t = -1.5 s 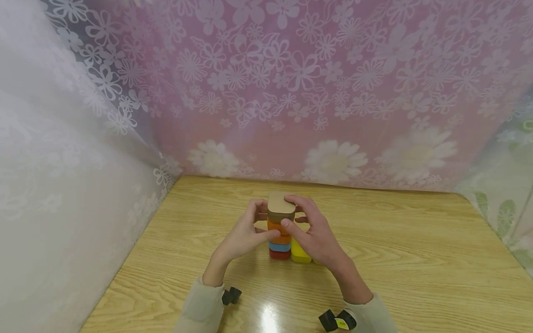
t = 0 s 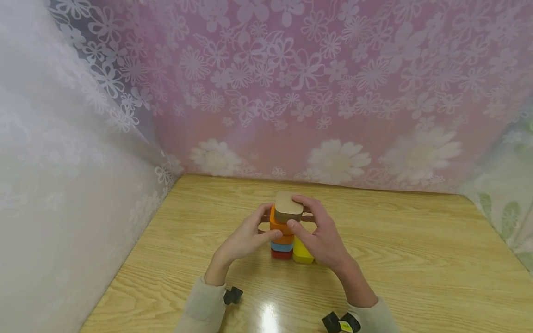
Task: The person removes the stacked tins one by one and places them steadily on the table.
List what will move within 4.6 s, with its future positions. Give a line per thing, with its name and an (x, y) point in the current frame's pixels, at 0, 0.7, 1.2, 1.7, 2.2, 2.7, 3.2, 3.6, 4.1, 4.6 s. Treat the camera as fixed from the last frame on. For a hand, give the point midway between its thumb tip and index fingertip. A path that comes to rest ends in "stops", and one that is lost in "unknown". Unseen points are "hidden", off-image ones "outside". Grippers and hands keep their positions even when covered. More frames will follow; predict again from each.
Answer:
tan-gold square tin: (288, 207) (297, 208) (302, 210) (306, 213) (309, 216) (313, 222) (326, 222) (338, 224) (347, 228) (357, 239)
right hand: (296, 210) (305, 210) (310, 213) (313, 215) (315, 217) (319, 223) (331, 223) (343, 225) (353, 230) (361, 240)

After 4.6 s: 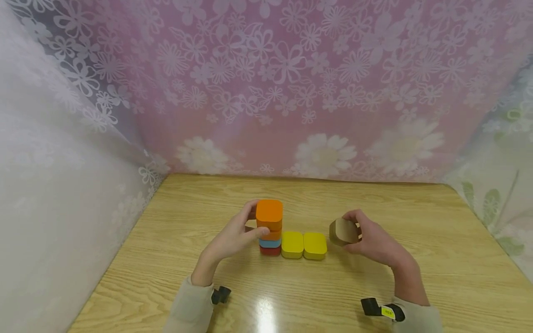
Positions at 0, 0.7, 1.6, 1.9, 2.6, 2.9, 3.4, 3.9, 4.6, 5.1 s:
tan-gold square tin: (343, 232) (339, 242) (336, 246) stops
right hand: (348, 233) (343, 246) (340, 249) (339, 248) (333, 235) (330, 227) (317, 220) (297, 218) (284, 215) (279, 218)

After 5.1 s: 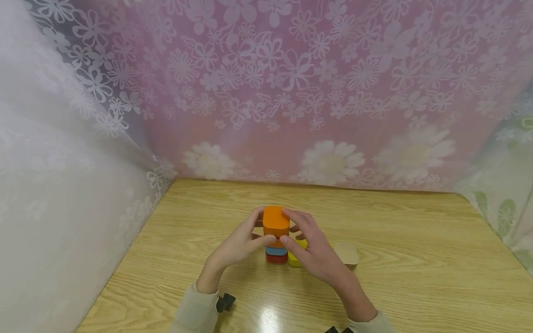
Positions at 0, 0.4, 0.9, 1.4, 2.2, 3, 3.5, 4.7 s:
orange square tin: (277, 221) (277, 221) (277, 220) (276, 220) (281, 220) (283, 220) (285, 222) (300, 227)
right hand: (286, 224) (286, 224) (286, 224) (286, 224) (288, 224) (291, 225) (293, 226) (306, 226)

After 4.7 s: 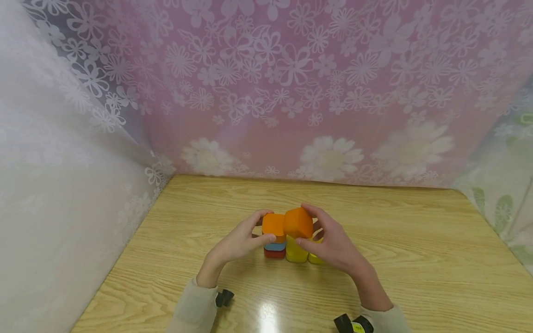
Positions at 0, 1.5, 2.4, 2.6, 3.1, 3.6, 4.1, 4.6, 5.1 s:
orange square tin: (298, 223) (329, 220) (358, 229) (364, 232) (371, 243) (369, 248) stops
right hand: (304, 222) (333, 221) (359, 229) (365, 232) (375, 246) (372, 250) (371, 250) stops

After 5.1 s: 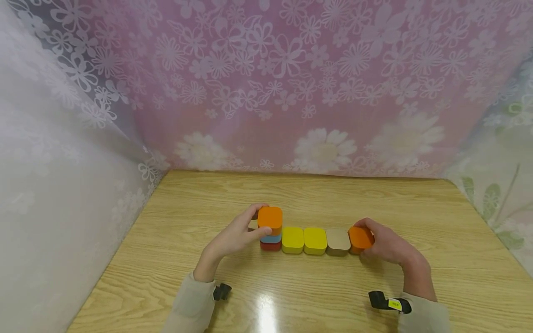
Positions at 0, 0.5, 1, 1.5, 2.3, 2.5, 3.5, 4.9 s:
right hand: (362, 242) (361, 243) (360, 243) (359, 244) (357, 230) (348, 217) (280, 226) (278, 226)

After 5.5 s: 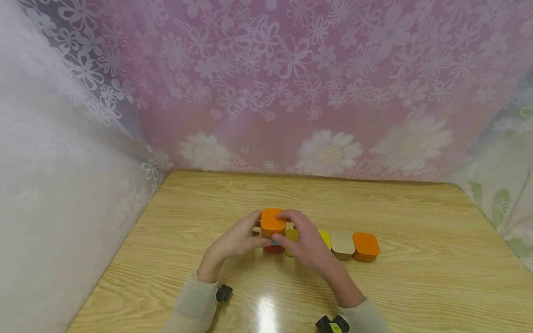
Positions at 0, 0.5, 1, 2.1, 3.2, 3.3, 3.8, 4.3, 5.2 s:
orange square tin: (273, 222) (278, 220) (285, 221) (313, 223) (357, 223) (362, 223) (376, 225) (390, 228) (392, 243)
right hand: (280, 226) (285, 224) (293, 224) (319, 227) (363, 222) (367, 222) (382, 224) (395, 226) (395, 244)

